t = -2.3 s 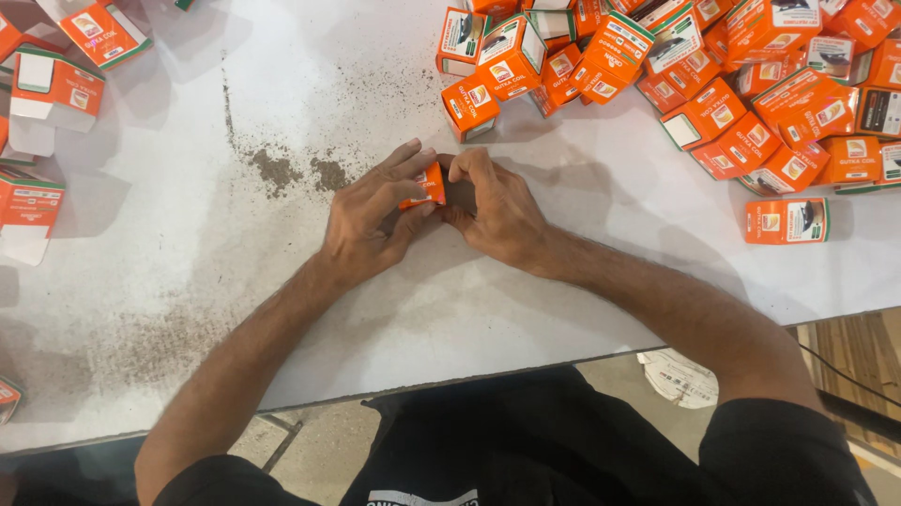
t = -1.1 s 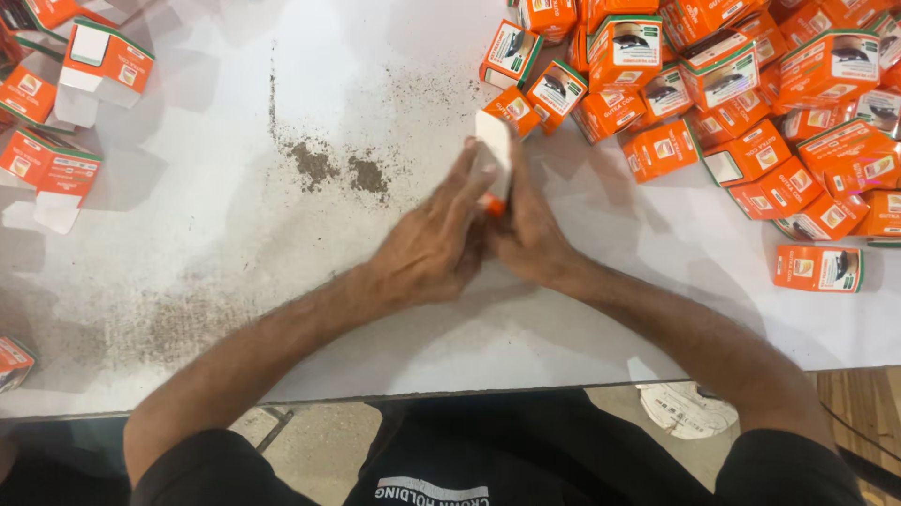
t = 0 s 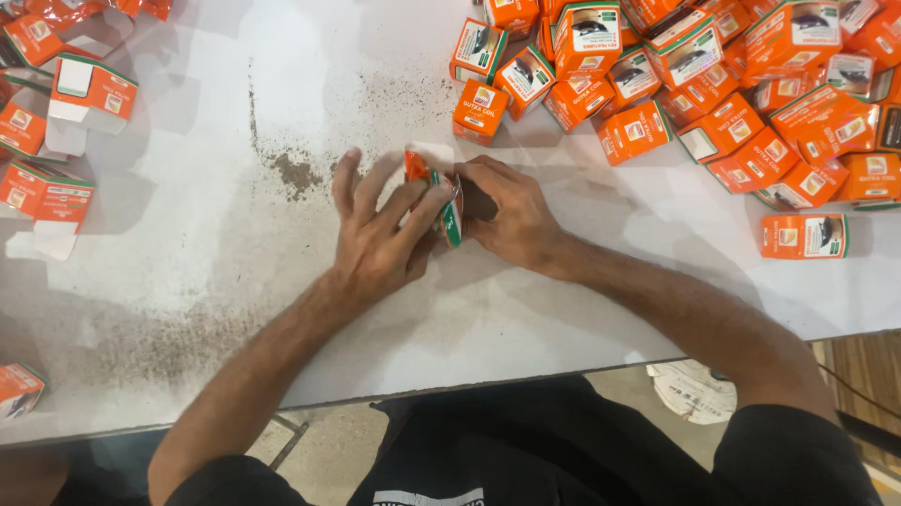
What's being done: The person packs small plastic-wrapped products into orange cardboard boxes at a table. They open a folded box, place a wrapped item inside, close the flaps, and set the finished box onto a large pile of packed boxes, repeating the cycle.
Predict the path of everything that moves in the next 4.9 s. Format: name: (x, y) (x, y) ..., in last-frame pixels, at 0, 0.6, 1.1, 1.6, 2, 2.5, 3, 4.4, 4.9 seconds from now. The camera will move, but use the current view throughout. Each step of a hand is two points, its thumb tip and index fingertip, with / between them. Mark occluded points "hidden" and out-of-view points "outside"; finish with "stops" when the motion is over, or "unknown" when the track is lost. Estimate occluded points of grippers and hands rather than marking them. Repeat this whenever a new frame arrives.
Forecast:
orange cardboard box: (442, 197) (428, 188) (432, 188) (439, 192) (489, 123) hidden hidden hidden hidden
orange cardboard box: hidden hidden hidden hidden hidden (493, 86) (440, 184) (452, 197) (443, 196)
orange and green plastic packet: hidden hidden hidden hidden hidden hidden hidden (372, 192) (443, 199)
left hand: (442, 220)/(445, 189) (434, 176)/(431, 169) (431, 188)/(429, 171) (443, 216)/(436, 202) (409, 104)/(409, 86) (459, 109)/(462, 86) unknown
right hand: (458, 226)/(452, 172) (447, 221)/(446, 174) (446, 218)/(453, 196) (457, 216)/(471, 182) (486, 153)/(498, 107) (501, 161)/(568, 77) (447, 216)/(448, 155) (455, 235)/(461, 181) (452, 235)/(455, 181)

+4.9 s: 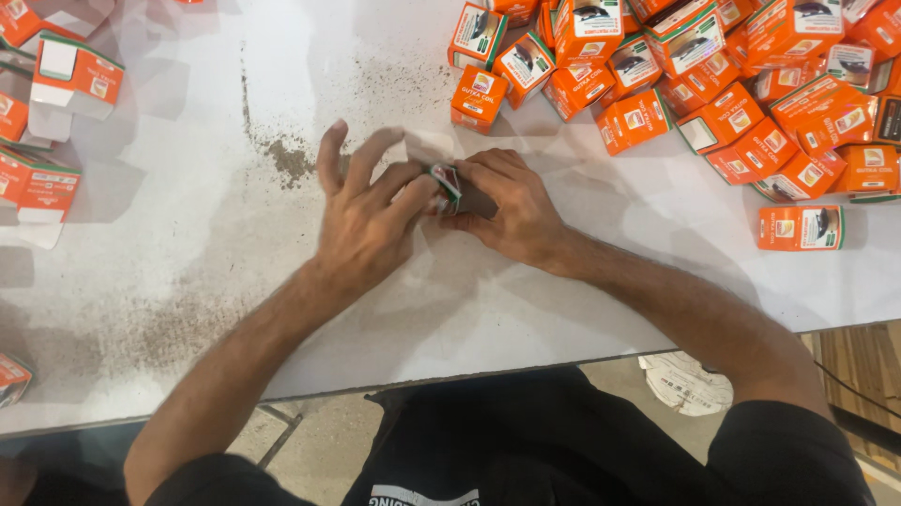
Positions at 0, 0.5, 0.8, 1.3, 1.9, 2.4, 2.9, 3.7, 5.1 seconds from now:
orange cardboard box: (439, 186) (434, 181) (429, 186) (435, 194) (435, 188) (524, 6) stops
orange cardboard box: hidden hidden hidden hidden hidden (377, 188) (410, 189) (415, 182) (416, 184)
left hand: (428, 204)/(430, 192) (444, 181)/(440, 170) (410, 173)/(428, 172) (440, 224)/(438, 190) (392, 213)/(392, 186) (351, 171)/(347, 159) unknown
right hand: (448, 226)/(452, 171) (443, 221)/(461, 158) (446, 221)/(438, 180) (458, 216)/(470, 174) (448, 204)/(444, 157) (410, 220)/(409, 140) (423, 223)/(423, 166) (432, 216)/(431, 163) (431, 212)/(451, 178)

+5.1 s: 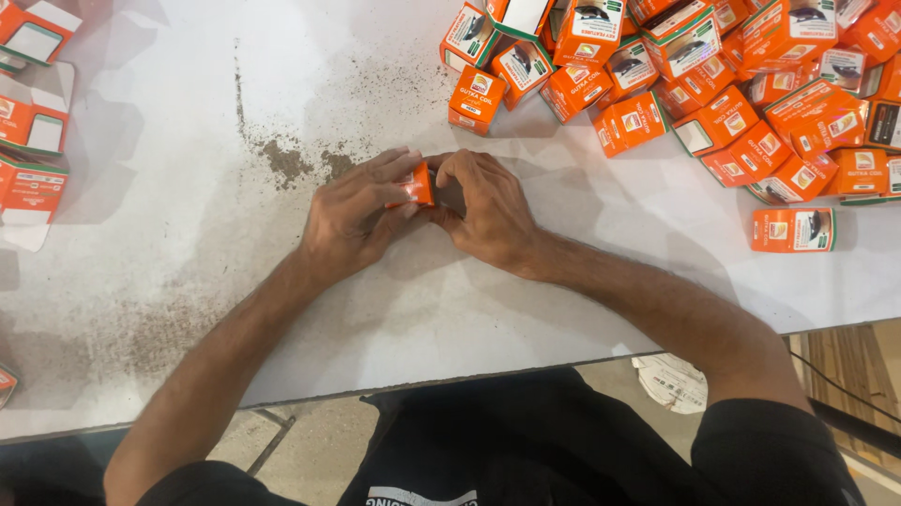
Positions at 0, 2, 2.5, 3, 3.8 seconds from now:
orange cardboard box: (412, 186) outside stops
orange cardboard box: hidden outside outside outside (427, 193)
open orange cardboard box: hidden (120, 21) (172, 77) (223, 132) (241, 110)
open orange cardboard box: hidden (56, 102) (115, 158) (172, 213) (172, 213)
right hand: (426, 213)/(447, 179) (449, 167)/(446, 127) (448, 171)/(445, 132) (404, 183)/(407, 120) (430, 216)/(421, 151)

